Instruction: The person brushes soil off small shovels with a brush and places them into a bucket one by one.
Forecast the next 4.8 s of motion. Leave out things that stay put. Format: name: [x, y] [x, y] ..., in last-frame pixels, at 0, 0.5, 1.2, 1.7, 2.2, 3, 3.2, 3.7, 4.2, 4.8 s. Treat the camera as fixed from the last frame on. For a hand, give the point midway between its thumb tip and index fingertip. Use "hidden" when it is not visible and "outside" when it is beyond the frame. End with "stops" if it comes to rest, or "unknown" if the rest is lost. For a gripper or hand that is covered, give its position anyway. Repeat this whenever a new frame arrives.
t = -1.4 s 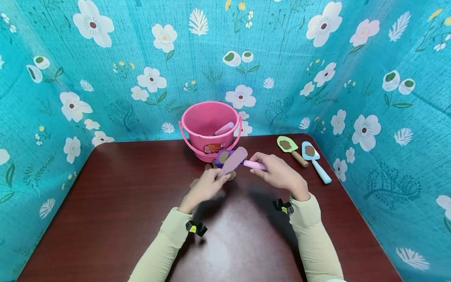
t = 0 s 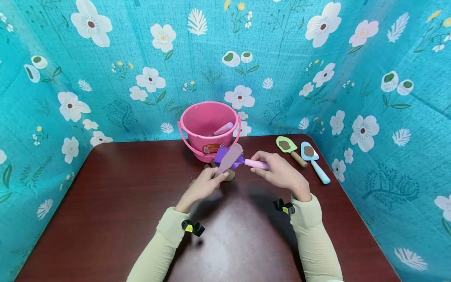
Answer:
mauve cleaning brush: [228, 161] [214, 157] [226, 160] [213, 155] [223, 158] [231, 162] [223, 159] [214, 154] [221, 158] [226, 160]
left hand: [227, 179] [215, 173] [226, 178] [214, 172] [224, 177] [232, 179] [223, 176] [215, 172] [223, 176] [224, 178]

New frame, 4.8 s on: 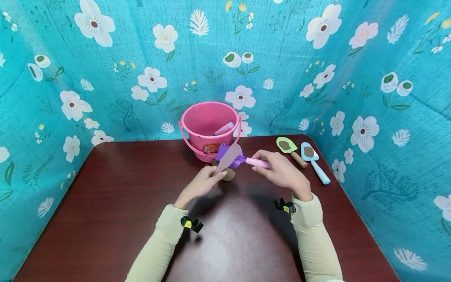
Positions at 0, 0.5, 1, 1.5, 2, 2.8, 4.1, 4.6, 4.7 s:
mauve cleaning brush: [227, 160] [214, 157] [219, 160] [219, 162] [217, 160] [217, 161] [220, 160] [233, 164] [235, 167]
purple shovel with pink handle: [245, 160] [250, 158] [239, 129] [214, 120] [218, 129] [223, 124] stops
green shovel with wooden handle: [291, 150] [291, 150] [291, 150] [291, 150] [291, 150] [291, 150] [277, 145] [254, 150] [249, 148]
left hand: [224, 177] [215, 173] [217, 176] [218, 177] [216, 176] [218, 176] [219, 176] [230, 181] [230, 182]
right hand: [257, 167] [262, 165] [250, 135] [222, 121] [223, 126] [266, 115] [288, 157] [260, 166] [255, 167]

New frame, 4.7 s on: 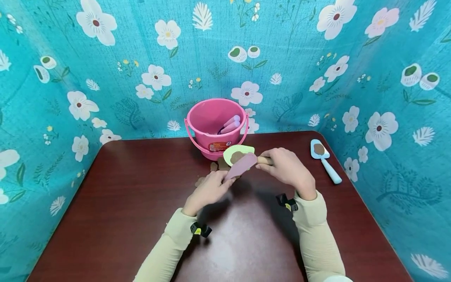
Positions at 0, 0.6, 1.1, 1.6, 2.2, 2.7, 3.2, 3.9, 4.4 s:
mauve cleaning brush: [240, 167] [232, 165] [226, 165] [221, 157] [221, 157] [236, 163] [228, 161] [236, 164] [219, 157]
left hand: [235, 183] [227, 181] [222, 178] [220, 173] [221, 174] [234, 181] [227, 178] [233, 182] [219, 173]

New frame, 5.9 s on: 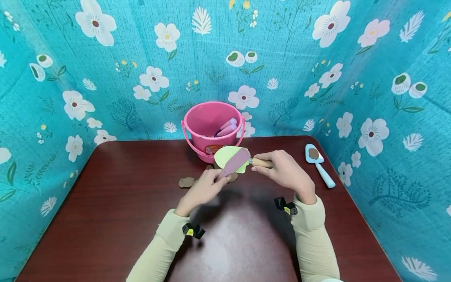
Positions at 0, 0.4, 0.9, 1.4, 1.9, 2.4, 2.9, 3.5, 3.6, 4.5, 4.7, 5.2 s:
mauve cleaning brush: [233, 164] [225, 161] [235, 164] [219, 158] [226, 161] [217, 159] [204, 151] [216, 155] [226, 161] [226, 160] [229, 162] [220, 159]
green shovel with wooden handle: [245, 162] [246, 161] [242, 161] [247, 161] [244, 161] [248, 160] [244, 160] [236, 160] [234, 162] [238, 162] stops
left hand: [230, 182] [222, 178] [231, 183] [217, 175] [224, 179] [216, 176] [205, 168] [215, 174] [220, 178] [221, 177] [226, 179] [216, 175]
right hand: [261, 171] [264, 171] [260, 171] [265, 171] [258, 170] [262, 170] [259, 165] [248, 167] [247, 167] [252, 167] stops

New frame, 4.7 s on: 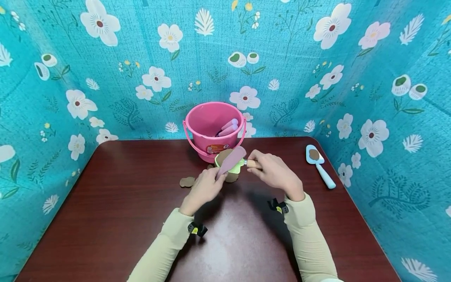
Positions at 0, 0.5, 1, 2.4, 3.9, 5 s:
mauve cleaning brush: [230, 161] [221, 159] [221, 157] [234, 164] [233, 164] [230, 162]
left hand: [227, 179] [217, 174] [219, 173] [231, 181] stops

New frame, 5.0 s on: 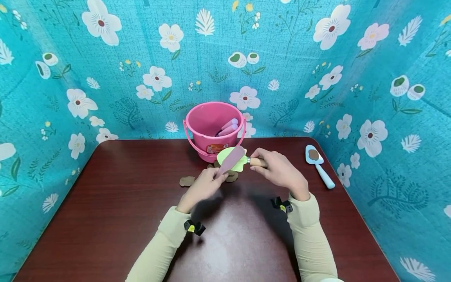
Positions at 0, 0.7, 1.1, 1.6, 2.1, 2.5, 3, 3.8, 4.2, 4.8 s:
mauve cleaning brush: [230, 161] [230, 160] [227, 159] [219, 156] [227, 159] [216, 156] [232, 163] [214, 155] [215, 158] [214, 159]
green shovel with wooden handle: [242, 161] [242, 160] [243, 160] [245, 158] [244, 160] [245, 160] [244, 163] [247, 139] [219, 120] [210, 131]
left hand: [227, 180] [227, 178] [224, 178] [219, 173] [225, 178] [216, 173] [230, 181] [214, 174] stops
right hand: [256, 166] [255, 165] [256, 165] [258, 165] [257, 166] [259, 165] [256, 167] [259, 148] [230, 124] [216, 131]

